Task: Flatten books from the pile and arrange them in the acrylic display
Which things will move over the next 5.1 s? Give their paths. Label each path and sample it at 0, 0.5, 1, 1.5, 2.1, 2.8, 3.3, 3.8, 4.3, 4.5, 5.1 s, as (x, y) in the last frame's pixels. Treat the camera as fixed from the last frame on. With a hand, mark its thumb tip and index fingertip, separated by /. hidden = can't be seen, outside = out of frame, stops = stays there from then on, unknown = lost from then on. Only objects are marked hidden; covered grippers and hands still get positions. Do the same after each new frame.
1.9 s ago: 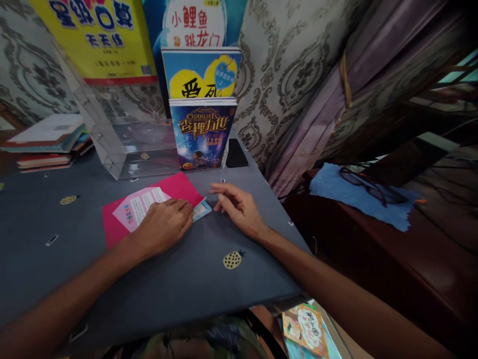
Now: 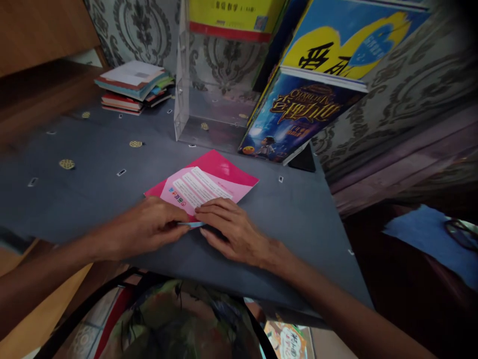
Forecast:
pink picture puzzle book: (202, 189) (200, 196) (202, 196) (205, 199) (199, 200) (203, 198) (205, 199) (207, 202) (205, 201) (207, 198) (210, 187)
left hand: (187, 225)/(182, 237) (185, 227)/(183, 239) (164, 202)/(170, 200) (165, 213)/(176, 194) (182, 218)/(185, 195) (197, 200)/(199, 174) (203, 194)/(204, 176) (206, 223)/(208, 195) (209, 232)/(205, 214) (209, 221)/(199, 212) (208, 181)/(201, 160)
right hand: (201, 230)/(189, 220) (202, 240)/(190, 233) (194, 256)/(182, 244) (206, 236)/(197, 217) (199, 170)/(197, 158) (229, 192)/(227, 177) (228, 214)/(222, 197) (227, 226)/(220, 206) (232, 218)/(224, 210) (231, 222)/(226, 213) (229, 198)/(227, 192)

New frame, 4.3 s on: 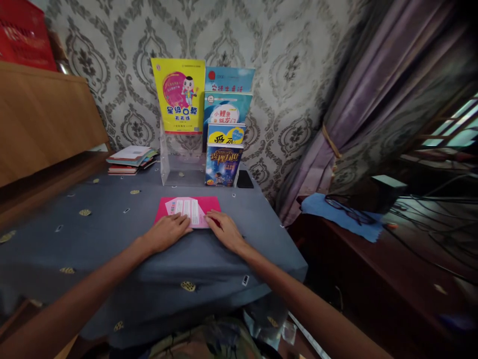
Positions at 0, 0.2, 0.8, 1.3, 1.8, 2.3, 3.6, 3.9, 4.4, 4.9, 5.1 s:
pink picture puzzle book: (187, 212) (189, 210) (187, 198) (194, 177) (199, 192) (194, 222) (194, 224) (193, 223) (195, 215) stops
left hand: (193, 230)/(190, 225) (192, 222)/(185, 223) (184, 191)/(180, 184) (177, 180)/(179, 178) (184, 188)/(182, 182) (180, 203)/(178, 201) (211, 200)/(216, 197) (212, 206)/(217, 206) (210, 233)/(221, 236) (200, 252)/(215, 249) (202, 256)/(215, 250)
right hand: (205, 218)/(201, 217) (205, 220)/(202, 218) (200, 204)/(200, 204) (210, 186)/(205, 189) (215, 190)/(212, 187) (216, 212)/(210, 204) (219, 203)/(210, 197) (218, 203)/(210, 198) (214, 205)/(209, 202) (224, 252)/(211, 245) (224, 256)/(211, 248)

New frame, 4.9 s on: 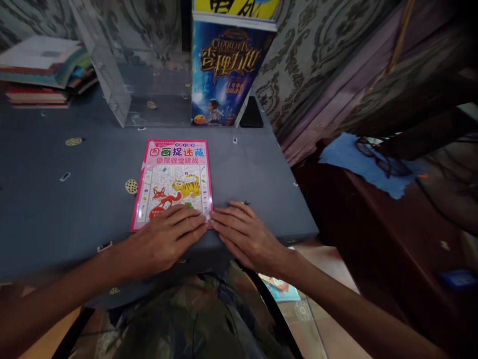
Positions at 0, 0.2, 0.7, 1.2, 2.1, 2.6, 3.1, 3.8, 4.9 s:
left hand: (188, 237)/(210, 230) (192, 241)/(209, 230) (165, 245)/(179, 232) (129, 240)/(143, 229) (161, 150)/(163, 151) (189, 161)/(190, 148) (199, 156)/(202, 145) (170, 155)/(173, 143) (155, 166)/(153, 161)
right hand: (222, 233)/(204, 224) (221, 238)/(204, 229) (221, 238)/(202, 228) (222, 236)/(201, 227) (222, 233)/(201, 225) (199, 190)/(190, 177) (200, 162)/(199, 144) (201, 208)/(198, 176) (204, 227)/(198, 186)

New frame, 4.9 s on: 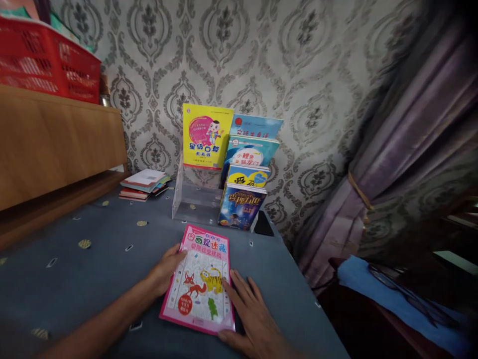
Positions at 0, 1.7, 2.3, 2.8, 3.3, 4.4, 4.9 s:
pink picture puzzle book: (201, 276) (191, 218) (196, 174) (200, 157) stops
left hand: (193, 252)/(190, 247) (170, 207)/(173, 195) (181, 169)/(185, 163) (182, 160)/(183, 157) (183, 159)/(186, 153) (184, 153)/(184, 152) (184, 153)/(184, 151)
right hand: (220, 337)/(219, 280) (206, 221)/(206, 203) (215, 180)/(214, 169) (218, 165)/(216, 160) (219, 156)/(223, 140) (214, 173)/(211, 156) (212, 175)/(208, 160)

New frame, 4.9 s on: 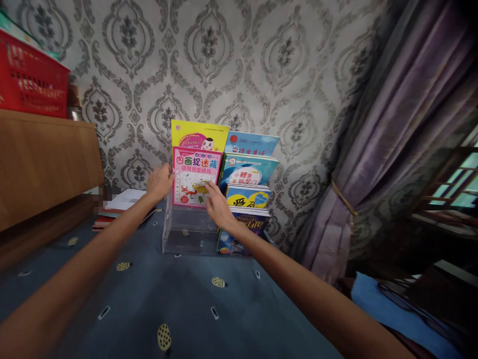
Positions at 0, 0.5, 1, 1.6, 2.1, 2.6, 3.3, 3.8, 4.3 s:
thin white booklet: (125, 199) (125, 199) (125, 199) (125, 199) (127, 200) (126, 202) (124, 206) (124, 207) (123, 280)
left hand: (172, 174)/(172, 172) (172, 175)/(171, 172) (173, 179)/(172, 175) (171, 189)/(170, 179) (135, 215)/(129, 205) (134, 219)/(130, 210) (128, 222)/(129, 211) (117, 225)/(123, 226) (139, 253)/(139, 259)
right hand: (206, 199)/(201, 182) (206, 205)/(199, 191) (205, 215)/(197, 200) (201, 248)/(192, 233) (200, 287)/(192, 274) (199, 289)/(190, 280) stops

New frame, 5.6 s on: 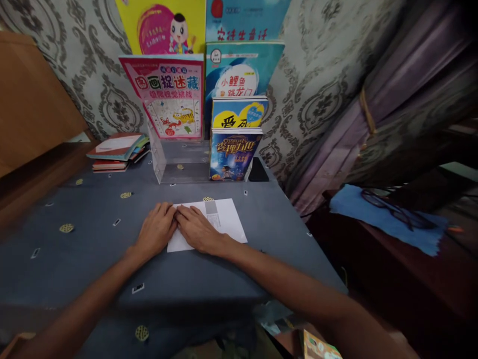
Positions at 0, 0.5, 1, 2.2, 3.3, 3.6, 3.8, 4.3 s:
thin white booklet: (207, 223) (204, 226) (204, 227) (202, 232) (203, 234) (207, 226) (206, 223) (215, 217)
left hand: (174, 218)/(176, 215) (175, 218)/(175, 216) (218, 223)/(220, 218) (173, 218)/(176, 209) (167, 262)/(173, 243) (172, 234)/(177, 224) (180, 214)/(183, 208) (192, 200)/(193, 197)
right hand: (178, 223)/(173, 217) (222, 215)/(221, 204) (224, 214)/(222, 205) (244, 255)/(233, 246) (244, 256)/(232, 247) (244, 256)/(231, 248) (245, 256)/(232, 249) (236, 228)/(231, 212)

